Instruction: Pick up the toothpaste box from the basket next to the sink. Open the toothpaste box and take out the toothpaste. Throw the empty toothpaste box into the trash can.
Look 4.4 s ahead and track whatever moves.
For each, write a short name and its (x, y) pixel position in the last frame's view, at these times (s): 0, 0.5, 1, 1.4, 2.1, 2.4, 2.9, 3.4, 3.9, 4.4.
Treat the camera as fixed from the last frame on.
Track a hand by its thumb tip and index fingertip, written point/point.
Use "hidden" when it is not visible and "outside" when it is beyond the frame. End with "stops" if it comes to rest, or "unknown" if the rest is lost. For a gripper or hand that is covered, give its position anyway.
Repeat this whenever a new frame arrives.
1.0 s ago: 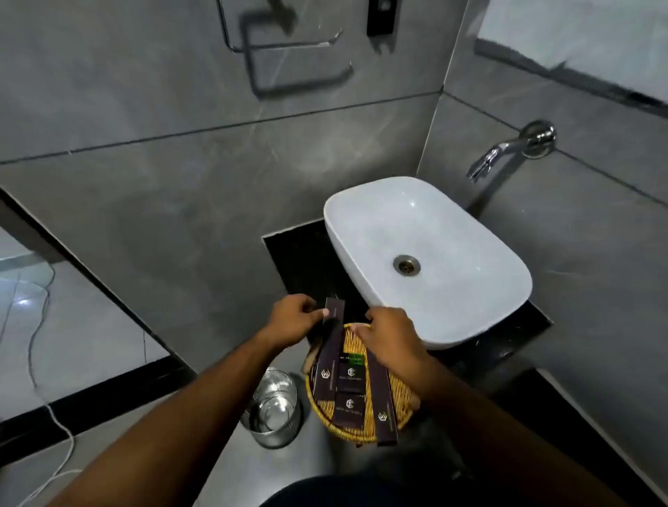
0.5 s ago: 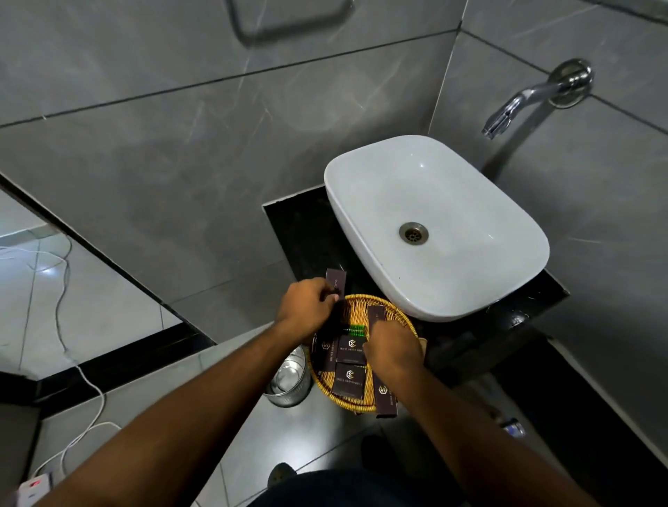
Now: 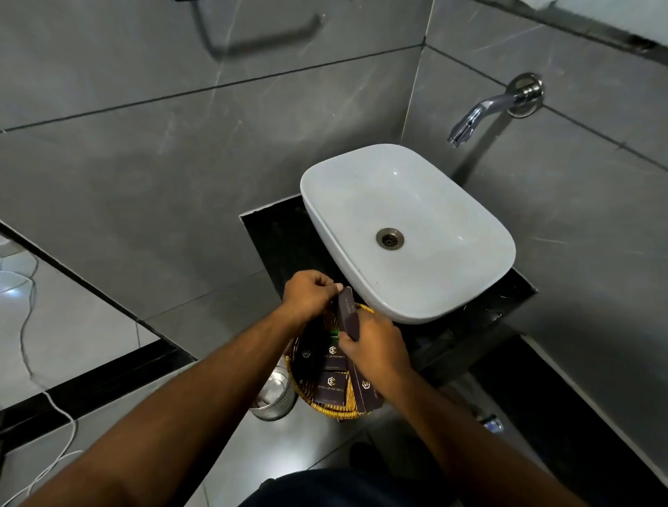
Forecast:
long dark brown toothpaste box: (358, 350) (360, 326) (341, 322) (327, 307) (324, 242) (313, 211) (340, 197) (306, 179) (257, 181) (309, 207)
small red and blue toothpaste tube: hidden hidden hidden hidden hidden hidden (361, 283) (365, 263) (348, 253) (367, 223)
white toothbrush: hidden hidden hidden hidden hidden hidden hidden hidden (320, 302) (353, 282)
left hand: (342, 286)/(336, 294) (343, 248)/(338, 268) (346, 275)/(344, 280) (349, 280)/(349, 281) (285, 241)/(289, 239) (302, 187)/(300, 192) (360, 183)/(351, 169) (306, 143)/(295, 143) (244, 174)/(217, 167) (266, 199)/(285, 208)
right hand: (339, 330)/(352, 325) (343, 312)/(356, 291) (356, 242)/(355, 235) (361, 241)/(353, 242) (393, 237)/(384, 236) (363, 257)/(358, 254) (372, 253)/(353, 264) (369, 251)/(362, 264) (345, 221)/(343, 228) (355, 191)/(357, 207)

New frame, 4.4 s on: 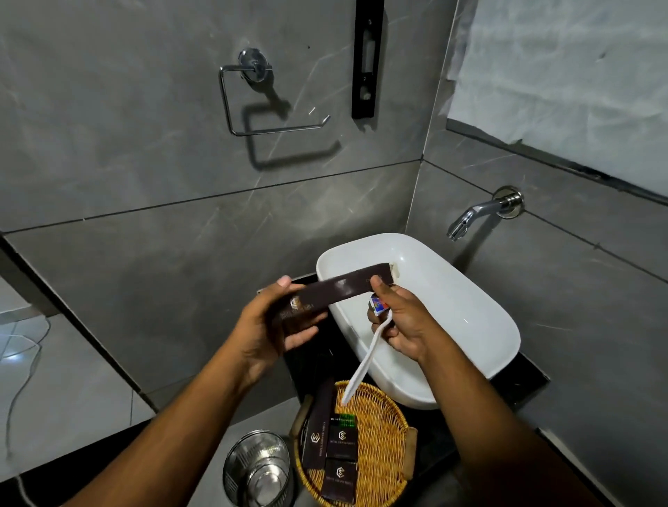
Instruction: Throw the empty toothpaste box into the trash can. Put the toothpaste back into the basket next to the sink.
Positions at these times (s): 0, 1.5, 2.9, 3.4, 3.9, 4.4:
long dark brown toothpaste box: (332, 292) (252, 456) hidden hidden hidden hidden
small red and blue toothpaste tube: (379, 305) (366, 397) (398, 394) (384, 429) (386, 440) (372, 445)
white toothbrush: (366, 361) (369, 410) (379, 436) (369, 430) (366, 432) (365, 445)
left hand: (295, 283)/(310, 290) (245, 448)/(231, 445) (369, 438)/(372, 446) (374, 446)/(385, 444) (369, 456)/(374, 463) (350, 419)/(353, 420)
right hand: (369, 277)/(370, 291) (330, 394)/(337, 389) (381, 378)/(393, 376) (374, 421)/(380, 413) (387, 421)/(384, 435) (377, 424)/(378, 422)

